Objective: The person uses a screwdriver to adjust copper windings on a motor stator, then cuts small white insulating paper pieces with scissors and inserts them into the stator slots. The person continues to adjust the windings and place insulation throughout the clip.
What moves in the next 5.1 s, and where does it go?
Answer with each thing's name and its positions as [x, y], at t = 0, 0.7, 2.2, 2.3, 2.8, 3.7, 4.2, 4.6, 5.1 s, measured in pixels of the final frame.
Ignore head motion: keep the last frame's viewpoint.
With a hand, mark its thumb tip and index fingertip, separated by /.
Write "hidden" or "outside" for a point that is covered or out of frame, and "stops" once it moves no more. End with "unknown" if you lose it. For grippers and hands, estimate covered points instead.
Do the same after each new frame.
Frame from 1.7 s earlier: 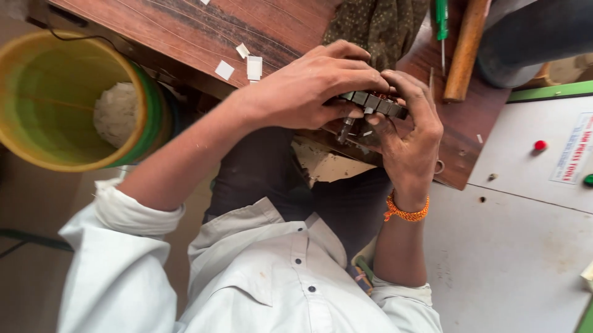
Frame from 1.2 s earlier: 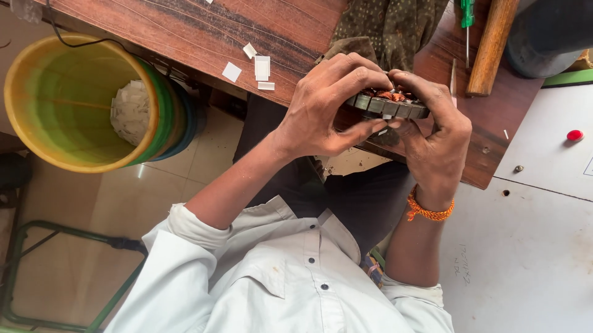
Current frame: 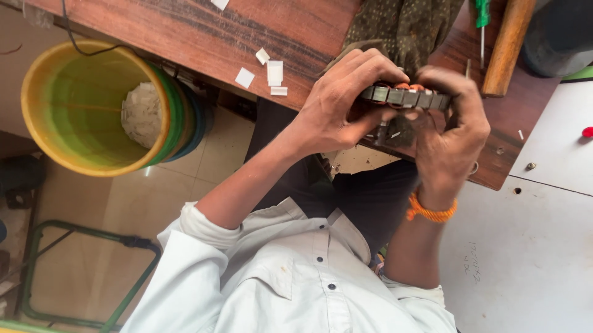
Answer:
round motor stator with copper windings: [405, 96] [427, 72] [396, 101] [392, 108] [393, 119] [409, 93] [417, 102] [410, 120] [416, 85]
green-handled screwdriver: [483, 20] [483, 20] [483, 20] [483, 20] [483, 20] [483, 20] [483, 20] [535, 48] outside
left hand: [390, 111]/[398, 80] [402, 91]/[415, 57] [382, 124]/[388, 86] [386, 125]/[387, 89] [385, 139]/[384, 111] [394, 107]/[394, 70] [407, 117]/[409, 87] [394, 134]/[402, 103] [405, 103]/[408, 71]
right hand: [402, 108]/[429, 80] [444, 94]/[449, 78] [416, 112]/[432, 84] [413, 118]/[428, 93] [405, 130]/[424, 118] [503, 40]/[486, 45] outside unknown

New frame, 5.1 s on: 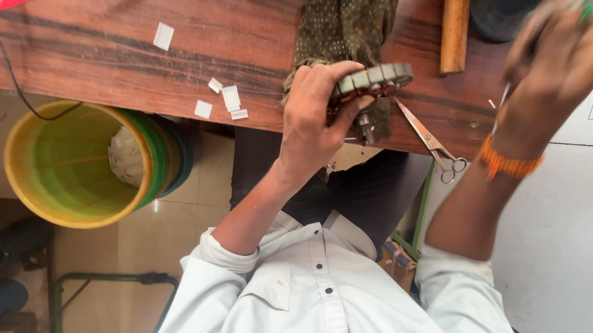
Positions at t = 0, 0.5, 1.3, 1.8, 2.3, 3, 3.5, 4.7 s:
round motor stator with copper windings: [371, 81] [369, 97] [373, 98] [372, 94] [379, 92] [380, 95] [381, 94] [378, 130]
green-handled screwdriver: [547, 46] [490, 62] [396, 149] [392, 150] [398, 149] [405, 150] [403, 144] [385, 171]
metal scissors: [432, 142] [428, 76] stops
left hand: [365, 100]/[358, 70] [370, 109]/[363, 82] [370, 111]/[373, 86] [369, 109]/[374, 82] [375, 108]/[382, 75] [376, 110]/[384, 79] [382, 110]/[387, 78] [369, 146]/[381, 99]
right hand: [556, 34]/[546, 32] [481, 63]/[458, 46] [372, 134]/[386, 111] [367, 144]/[386, 115] [387, 142]/[398, 117] [388, 138]/[400, 110] [392, 136]/[400, 107] [382, 171]/[395, 150]

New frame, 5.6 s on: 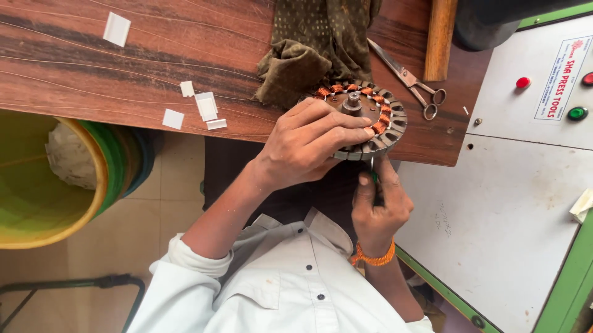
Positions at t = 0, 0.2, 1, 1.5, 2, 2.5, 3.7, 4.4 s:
green-handled screwdriver: [374, 176] [368, 181] [412, 178] [453, 222] [496, 193] [454, 167] [402, 168] [412, 156]
left hand: [356, 146]/[367, 129] [349, 153]/[367, 118] [357, 150]/[360, 128] [351, 143]/[360, 128] [358, 143]/[369, 123] [361, 145]/[369, 122] [348, 136]/[371, 117] [344, 132]/[374, 117]
right hand: [369, 171]/[383, 152] [361, 176]/[372, 156] [408, 193]/[435, 169] [454, 233]/[449, 204] [501, 209]/[507, 181] [433, 176]/[546, 174] [390, 166]/[436, 167] [404, 159]/[441, 151]

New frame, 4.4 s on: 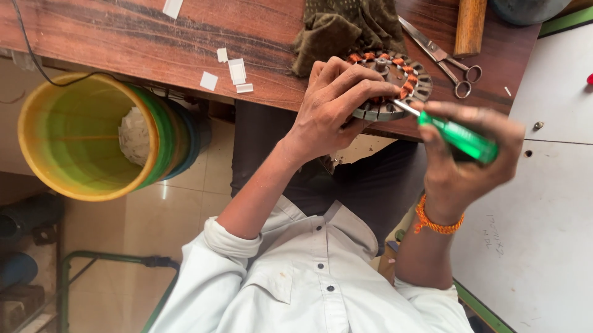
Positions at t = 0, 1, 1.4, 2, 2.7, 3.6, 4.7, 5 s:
round motor stator with copper windings: [385, 84] [389, 88] [388, 89] [387, 86] [389, 89] [387, 86] [383, 60] [375, 32]
green-handled screwdriver: [435, 123] [448, 139] [451, 121] [454, 127] [458, 128] [456, 122] [466, 163] [422, 122]
left hand: [370, 109]/[397, 86] [379, 119]/[404, 90] [387, 119]/[404, 93] [395, 124]/[395, 84] [391, 123]/[384, 95] [374, 111]/[410, 88] [371, 80]/[389, 44] [374, 48]/[381, 7]
right hand: [426, 125]/[469, 118] [446, 145]/[481, 145] [447, 119]/[488, 109] [456, 132]/[481, 111] [464, 136]/[474, 115] [456, 126]/[467, 106] [470, 167]/[479, 165] [423, 122]/[428, 113]

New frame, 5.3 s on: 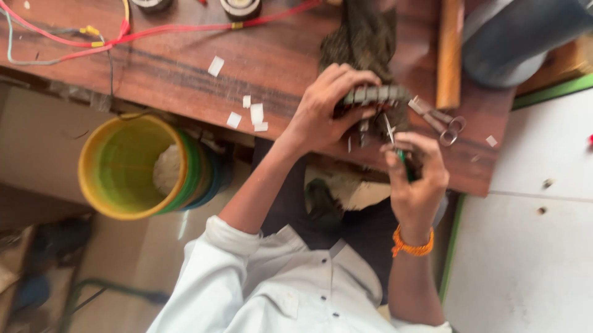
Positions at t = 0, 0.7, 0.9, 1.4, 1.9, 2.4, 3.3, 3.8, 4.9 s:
round motor stator with copper windings: [371, 96] [366, 121] [368, 124] [374, 97] [380, 97] [382, 99] [372, 97] [377, 85] [374, 83]
green-handled screwdriver: [398, 150] [481, 203] [457, 190] [471, 183] [531, 158] [533, 161] [435, 101] [416, 119] [411, 128]
left hand: [372, 111]/[374, 82] [347, 142]/[362, 116] [352, 149]/[359, 122] [372, 110]/[371, 79] [382, 109]/[391, 73] [382, 113]/[392, 78] [373, 113]/[382, 77] [376, 97]/[374, 66] [363, 99]/[364, 67]
right hand: [392, 151]/[405, 140] [506, 195]/[505, 187] [444, 215]/[465, 185] [463, 192]/[478, 194] [548, 162]/[587, 141] [553, 140]/[572, 140] [420, 100]/[499, 82] [412, 124]/[454, 128] [401, 128]/[425, 126]

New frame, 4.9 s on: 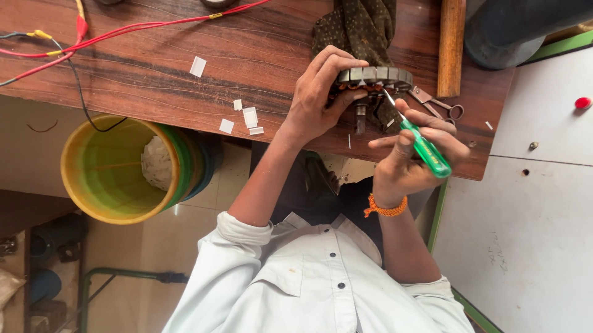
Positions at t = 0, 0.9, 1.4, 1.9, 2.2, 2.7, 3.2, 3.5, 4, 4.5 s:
round motor stator with copper windings: [372, 79] [369, 121] [366, 117] [364, 115] [362, 98] [365, 103] [363, 105] [365, 109] [368, 105] [362, 108]
green-handled screwdriver: [413, 132] [510, 217] [460, 172] [419, 184] [382, 163] [368, 144] [363, 146] [369, 149] [414, 165] [415, 116]
left hand: [361, 93]/[362, 64] [338, 142]/[369, 127] [348, 143]/[373, 123] [348, 138]/[372, 114] [355, 111]/[358, 81] [357, 118]/[370, 88] [356, 120]/[364, 92] [357, 125]/[372, 98] [343, 131]/[380, 111] [353, 129]/[358, 77]
right hand: [404, 133]/[426, 128] [540, 229]/[512, 202] [472, 184]/[469, 167] [423, 191]/[431, 157] [385, 161]/[370, 147] [371, 134]/[364, 113] [369, 136]/[358, 114] [372, 139]/[361, 123] [401, 154]/[405, 140] [383, 121]/[377, 101]

